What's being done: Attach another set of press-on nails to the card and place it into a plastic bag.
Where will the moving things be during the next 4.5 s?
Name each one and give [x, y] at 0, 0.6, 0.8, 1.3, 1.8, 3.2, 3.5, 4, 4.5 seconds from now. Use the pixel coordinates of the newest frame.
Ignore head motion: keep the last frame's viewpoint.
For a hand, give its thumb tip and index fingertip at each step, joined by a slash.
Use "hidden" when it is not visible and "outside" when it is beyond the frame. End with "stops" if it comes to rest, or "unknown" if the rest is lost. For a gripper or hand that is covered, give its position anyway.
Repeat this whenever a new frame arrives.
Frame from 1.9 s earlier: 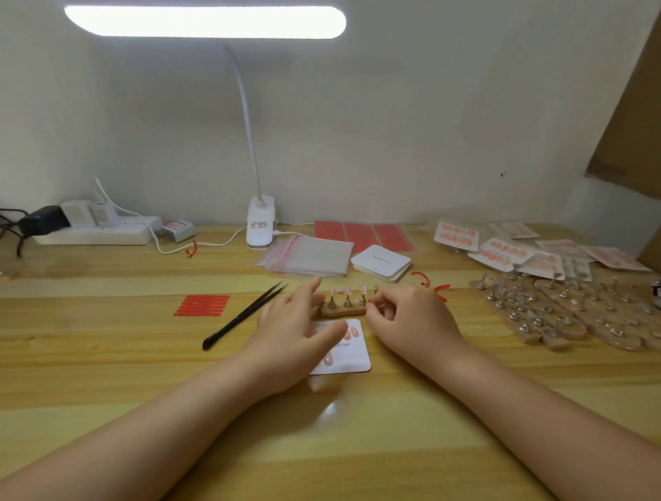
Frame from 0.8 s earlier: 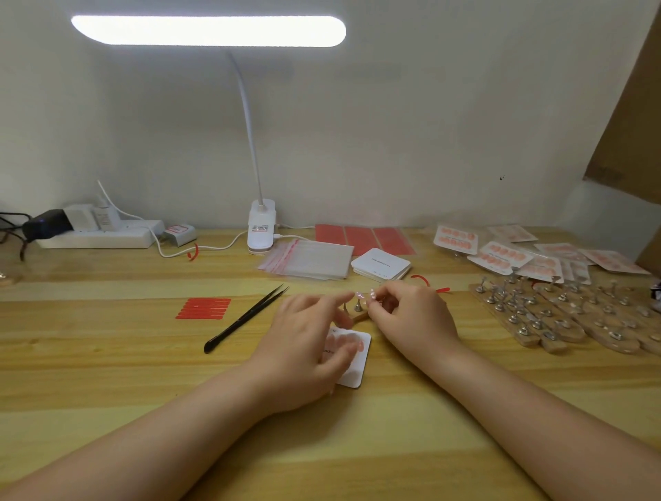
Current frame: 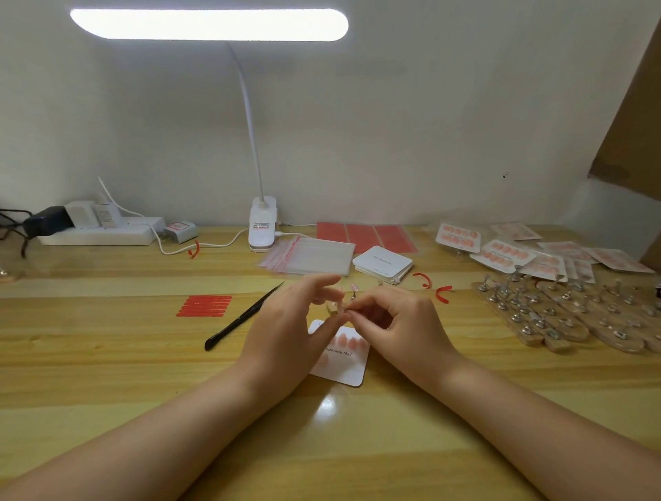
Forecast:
left hand: [348, 317]/[341, 277] [334, 298]/[330, 273] [335, 297]/[330, 271] [344, 312]/[346, 272] [343, 309]/[337, 279] [337, 298]/[338, 279] [345, 306]/[343, 274] [340, 307]/[336, 279] [340, 298]/[341, 283]

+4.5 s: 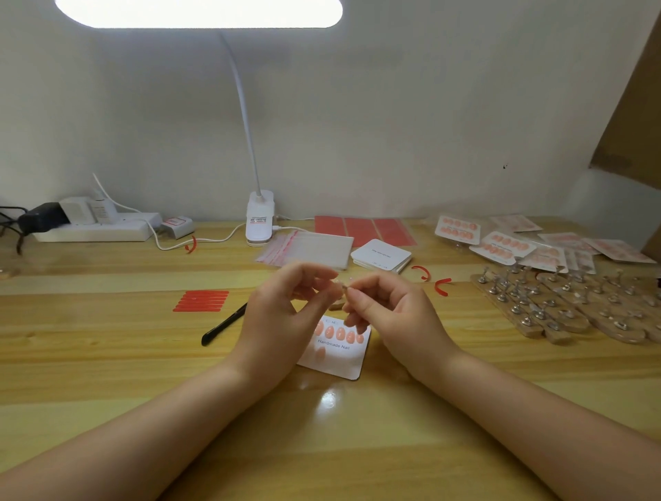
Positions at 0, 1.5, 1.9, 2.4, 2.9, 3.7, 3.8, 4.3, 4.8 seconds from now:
small metal nail stand: [345, 291] [342, 301] [344, 298] [346, 294] [343, 287] [341, 291] [341, 291] [348, 282] [385, 262]
left hand: [337, 291]/[337, 275] [339, 300]/[335, 269] [339, 293]/[321, 273] [338, 286]/[319, 267] [328, 280]/[318, 263] [337, 288]/[326, 281] [337, 290]/[328, 280] [334, 292]/[326, 264] [313, 296]/[311, 273]
right hand: [349, 294]/[344, 296] [344, 304]/[342, 309] [348, 301]/[346, 310] [351, 296]/[351, 304] [348, 292]/[343, 297] [337, 297]/[342, 300] [340, 296]/[343, 300] [351, 286]/[347, 292] [383, 265]/[380, 269]

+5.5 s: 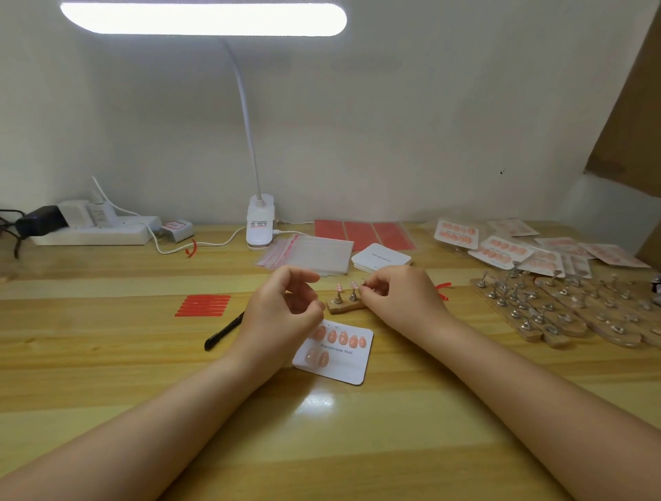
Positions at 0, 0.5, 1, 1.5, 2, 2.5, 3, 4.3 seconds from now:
pink press-on nail: hidden hidden hidden hidden hidden hidden [331, 294] [345, 295]
left hand: [320, 303]/[320, 278] [326, 302]/[321, 280] [326, 305]/[320, 288] [328, 308]/[326, 288] [328, 305]/[327, 292] [330, 302]/[329, 287] [330, 295]/[330, 278] [338, 308]/[336, 258]
right hand: [360, 284]/[360, 289] [362, 283]/[370, 300] [361, 286]/[369, 294] [367, 288]/[366, 297] [364, 286]/[363, 288] [366, 286]/[374, 306] [338, 298]/[334, 302] [345, 292]/[344, 302]

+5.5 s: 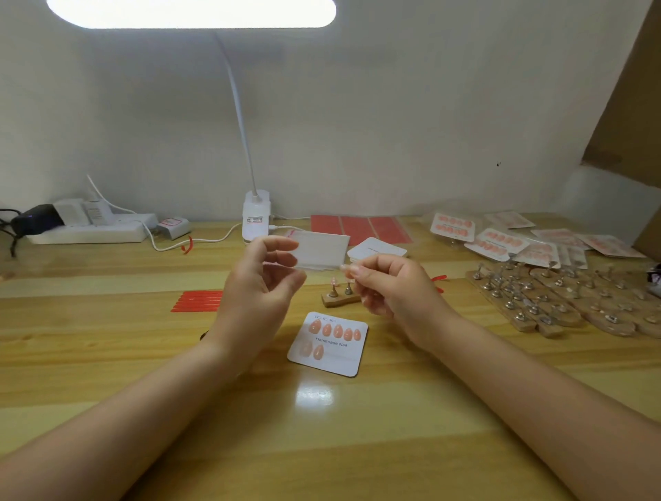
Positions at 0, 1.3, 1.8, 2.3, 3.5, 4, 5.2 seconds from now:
white nail display card: [328, 344] [328, 344] [328, 344] [328, 344] [333, 340] [335, 320] [348, 272]
pink press-on nail: [345, 268] [337, 284] [337, 288] [327, 290] hidden hidden hidden
left hand: [305, 272]/[299, 246] [301, 278]/[299, 253] [335, 310]/[338, 267] [325, 297]/[321, 262] [311, 286]/[309, 254] [320, 288]/[312, 250] [342, 282]/[335, 279]
right hand: [348, 271]/[342, 278] [339, 285]/[339, 292] [334, 287]/[335, 308] [338, 282]/[340, 294] [332, 365]/[341, 310] [339, 350]/[350, 288] [362, 269]/[351, 270]

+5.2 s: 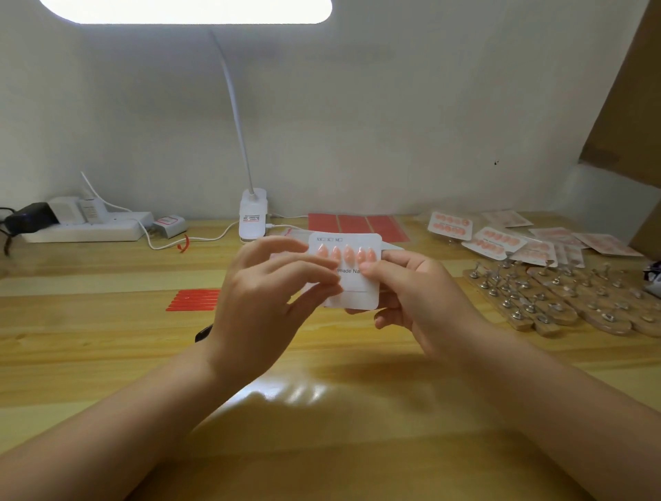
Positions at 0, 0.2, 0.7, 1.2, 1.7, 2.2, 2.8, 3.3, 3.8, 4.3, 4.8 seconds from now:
white nail display card: [344, 271] [343, 274] [344, 271] [346, 267] [346, 270] [345, 264] [350, 273] [349, 280] [338, 320] [336, 326] [334, 334]
pink press-on nail: hidden hidden hidden [346, 289] [346, 285] [345, 282] [351, 289] [355, 298] [346, 335] [345, 337] [340, 344]
left hand: [338, 281]/[331, 278] [343, 288]/[338, 285] [341, 286]/[342, 283] [346, 293]/[335, 269] [341, 285]/[337, 268] [323, 266]/[296, 232] [336, 284]/[310, 247] [336, 289]/[311, 255] [331, 321]/[304, 269] [309, 304]/[308, 253] [332, 303]/[318, 251]
right hand: [358, 267]/[347, 269] [356, 272]/[343, 273] [357, 268]/[343, 268] [359, 265]/[346, 266] [358, 267]/[346, 267] [359, 264]/[344, 263] [349, 288]/[342, 283] [350, 294]/[344, 285] [363, 277]/[373, 264] [369, 306]/[349, 283] [366, 294]/[355, 295]

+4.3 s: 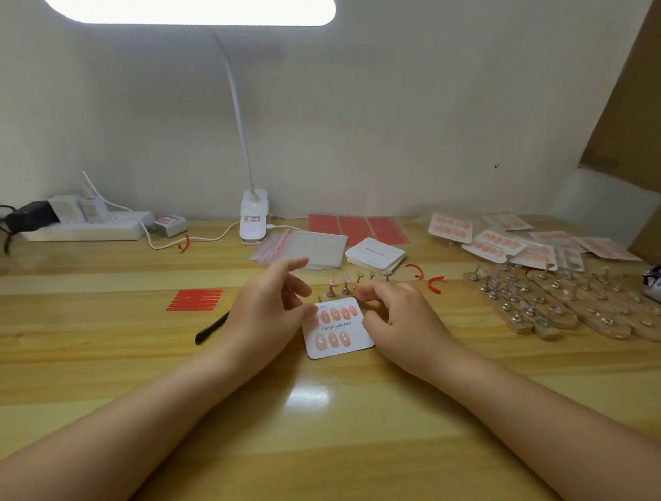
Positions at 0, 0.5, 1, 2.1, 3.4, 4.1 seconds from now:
small metal nail stand: [345, 289] [345, 289] [346, 290] [328, 291] [327, 292] [322, 294]
pink press-on nail: [345, 279] [345, 279] [346, 280] [326, 285] [323, 286] [318, 289]
left hand: [310, 305]/[309, 254] [332, 305]/[319, 252] [339, 309]/[322, 253] [321, 296]/[323, 261] [328, 291]/[321, 260] [316, 286]/[311, 265]
right hand: [369, 308]/[350, 285] [366, 296]/[356, 297] [347, 281]/[349, 291] [332, 295]/[326, 290] [333, 293]/[327, 290] [330, 294]/[328, 296]

